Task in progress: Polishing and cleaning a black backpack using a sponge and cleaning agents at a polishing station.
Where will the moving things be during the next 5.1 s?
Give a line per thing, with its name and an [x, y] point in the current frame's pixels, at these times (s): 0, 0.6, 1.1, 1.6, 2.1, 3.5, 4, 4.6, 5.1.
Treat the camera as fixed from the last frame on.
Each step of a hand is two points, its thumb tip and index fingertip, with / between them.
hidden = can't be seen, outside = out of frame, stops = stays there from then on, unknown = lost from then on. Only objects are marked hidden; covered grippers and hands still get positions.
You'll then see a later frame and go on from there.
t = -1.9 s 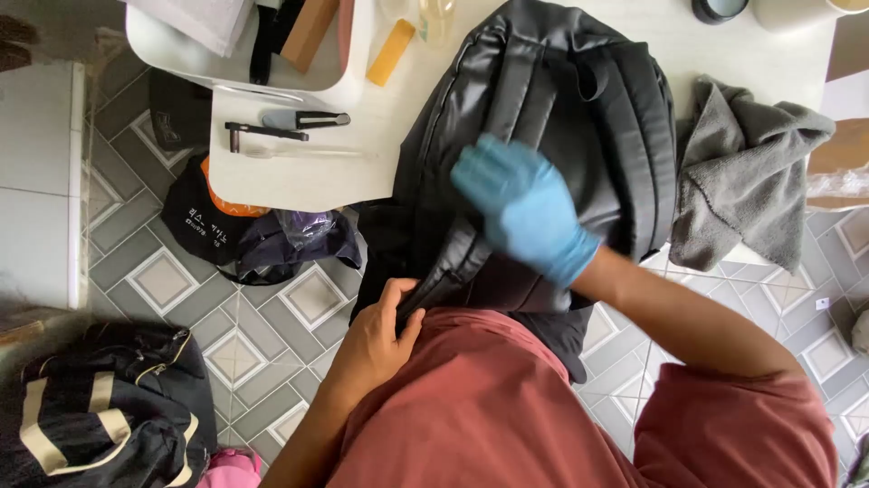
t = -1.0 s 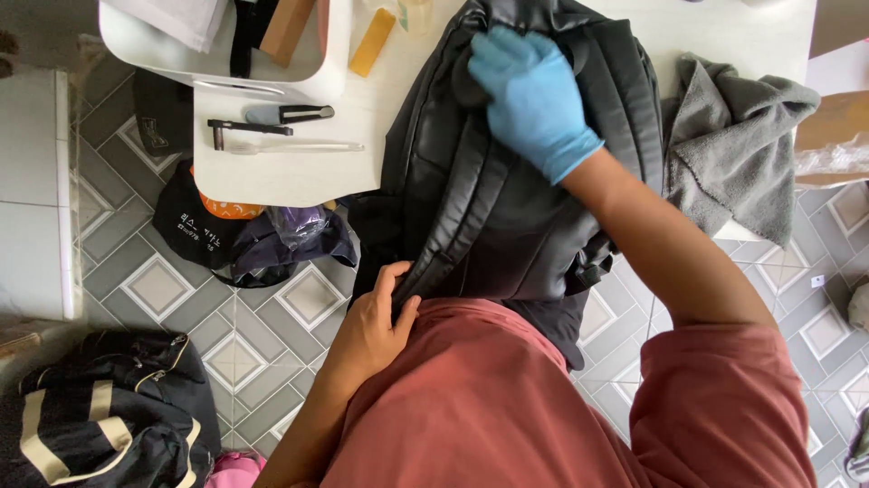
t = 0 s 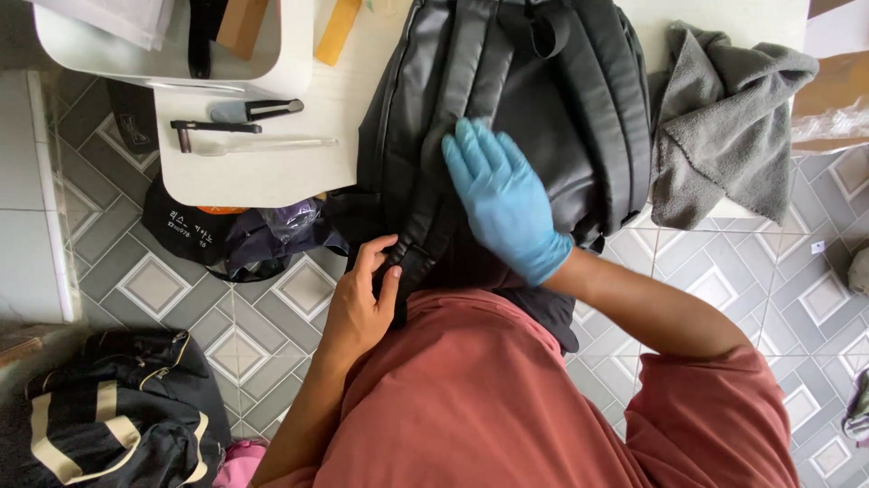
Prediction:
black leather backpack: [502, 136] [507, 139] [503, 137] [504, 137] [501, 131] [518, 144] [512, 138] [504, 132] [503, 132]
round black sponge pad: [449, 152] [432, 178] [425, 244] [417, 183] [423, 115] [606, 197] [604, 18] [556, 44] [521, 138]
left hand: [398, 268]/[395, 239] [395, 268]/[397, 240] [395, 258]/[398, 233] [393, 260]/[392, 236] [398, 259]/[397, 234] [451, 198]/[430, 142] [489, 53]/outside [482, 36]/outside [485, 38]/outside
right hand: [466, 184]/[445, 142] [444, 215]/[407, 180] [443, 279]/[408, 271] [448, 221]/[401, 207] [460, 159]/[404, 131] [610, 226]/[626, 171] [606, 35]/outside [577, 70]/[528, 41] [543, 127]/[500, 123]

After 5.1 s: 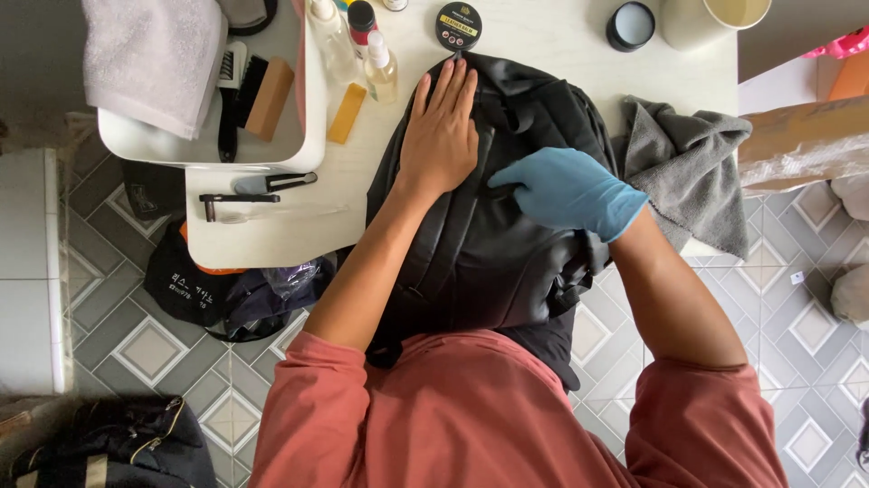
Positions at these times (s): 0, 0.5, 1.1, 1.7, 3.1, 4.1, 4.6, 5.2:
black leather backpack: [492, 192] [491, 195] [492, 194] [495, 197] [499, 202] [493, 201] [496, 202] [509, 203]
round black sponge pad: [508, 198] [468, 100] [437, 136] [467, 125] [488, 68] [489, 83] [597, 190] [609, 299]
left hand: [472, 118]/[474, 70] [518, 211]/[495, 196] [506, 209]/[489, 207] [508, 209]/[472, 224] [510, 207]/[503, 150] [508, 209]/[500, 153] [510, 208]/[502, 152] [592, 225]/[580, 186]
right hand: [526, 189]/[489, 185] [455, 125]/[441, 104] [438, 156]/[423, 156] [472, 151]/[464, 143] [496, 81]/[469, 52] [498, 110]/[465, 101] [620, 195]/[599, 164] [633, 288]/[621, 242]

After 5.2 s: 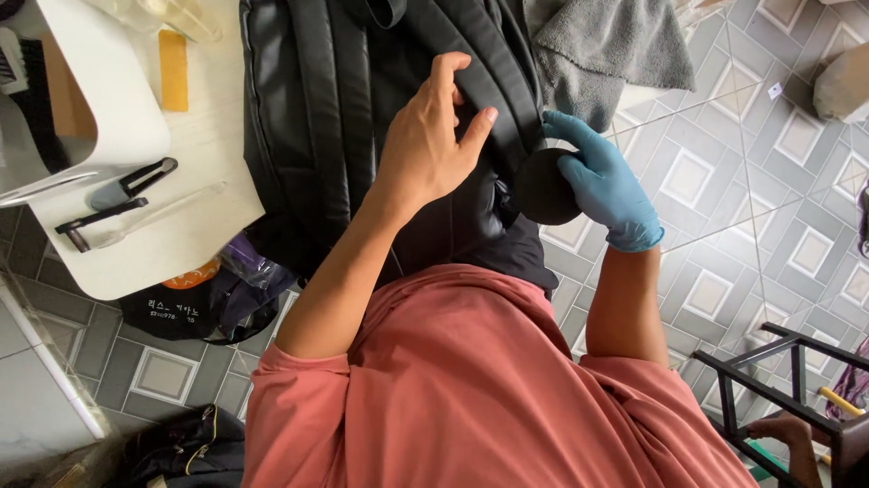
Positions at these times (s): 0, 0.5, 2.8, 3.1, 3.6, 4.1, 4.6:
black leather backpack: [401, 115] [413, 133] [383, 102] stops
round black sponge pad: [549, 186] [433, 271] hidden outside outside [407, 5] [411, 14]
left hand: [492, 110]/[465, 66] [386, 127]/[315, 23] [373, 8]/outside [371, 12]/outside [376, 27]/outside [402, 156]/[329, 47] [402, 157]/[329, 56]
right hand: [570, 166]/[545, 117] [456, 243]/[395, 190] unknown

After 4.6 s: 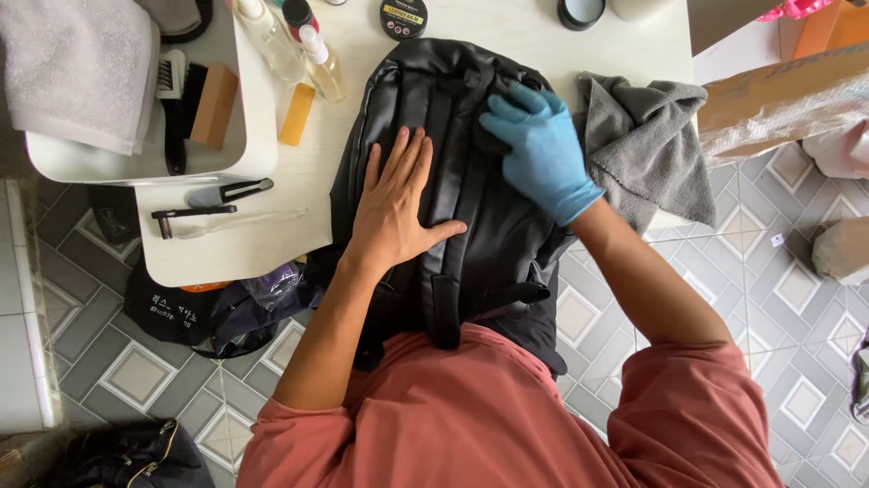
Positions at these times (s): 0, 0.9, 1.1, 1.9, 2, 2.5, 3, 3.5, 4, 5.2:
black leather backpack: [459, 187] [458, 188] [458, 188] [462, 189] [463, 188] [466, 190] [471, 202] [469, 198] stops
round black sponge pad: [500, 125] [470, 125] [452, 185] [482, 141] [478, 140] [481, 203] outside [575, 9] [599, 33] [520, 116]
left hand: [465, 231]/[430, 141] [463, 239]/[406, 149] [463, 242]/[407, 150] [461, 248]/[409, 149] [461, 249]/[409, 149] [465, 247]/[416, 144] [491, 191]/[469, 92] [491, 191]/[459, 84] [489, 190]/[462, 86] [488, 228]/[475, 90]
right hand: [512, 163]/[474, 131] [480, 137]/[452, 133] [485, 188]/[436, 182] [478, 166]/[442, 151] [489, 159]/[452, 142] [499, 213]/[459, 182] [608, 10]/outside [585, 29]/[573, 5] [595, 34]/[591, 10] [528, 145]/[499, 122]

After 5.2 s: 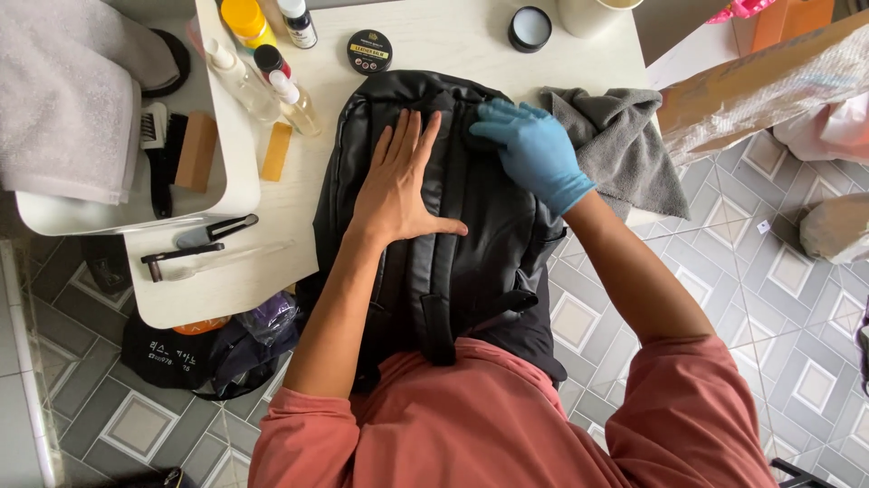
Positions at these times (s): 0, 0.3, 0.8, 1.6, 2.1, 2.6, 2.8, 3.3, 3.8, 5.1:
round black sponge pad: [485, 130] [451, 190] [475, 122] [458, 113] [441, 154] [442, 171] [449, 123] [447, 92] [439, 145] [458, 166]
left hand: [465, 240]/[436, 111] [464, 241]/[438, 115] [466, 234]/[432, 115] [465, 241]/[427, 109] [467, 231]/[416, 110] [468, 234]/[416, 110] [469, 231]/[418, 110] [466, 249]/[437, 178] [460, 253]/[437, 194] [447, 246]/[416, 171]
right hand: [496, 157]/[466, 138] [471, 200]/[436, 172] [484, 148]/[455, 112] [459, 136]/[436, 112] [454, 158]/[412, 133] [458, 182]/[419, 166] [466, 144]/[436, 118] [462, 107]/[449, 77] [440, 192]/[436, 169] [479, 193]/[448, 179]

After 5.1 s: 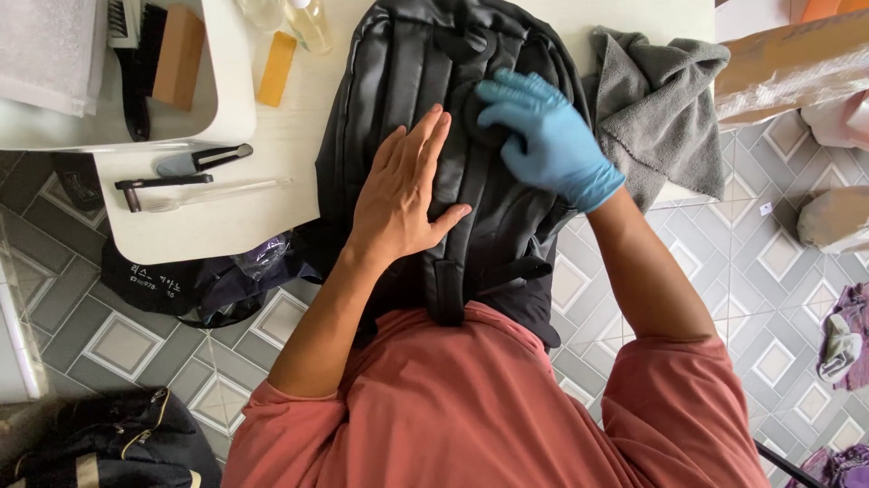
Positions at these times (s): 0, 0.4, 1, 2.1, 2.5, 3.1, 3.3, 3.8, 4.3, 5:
round black sponge pad: [492, 115] [464, 176] outside outside [572, 70] [497, 130] [459, 221] [470, 189] [485, 139] [473, 226]
left hand: [467, 206]/[449, 116] [468, 215]/[447, 116] [473, 216]/[448, 122] [471, 218]/[448, 127] [469, 215]/[449, 135] [456, 256]/[424, 147] [451, 264]/[421, 146] [448, 278]/[418, 149] [443, 282]/[419, 148] [441, 282]/[420, 149]
right hand: [510, 149]/[478, 128] [487, 205]/[452, 183] outside outside [580, 81]/[576, 44] [515, 166]/[478, 148] [487, 233]/[447, 230] [492, 214]/[452, 204] [504, 176]/[463, 159] [500, 240]/[462, 231]

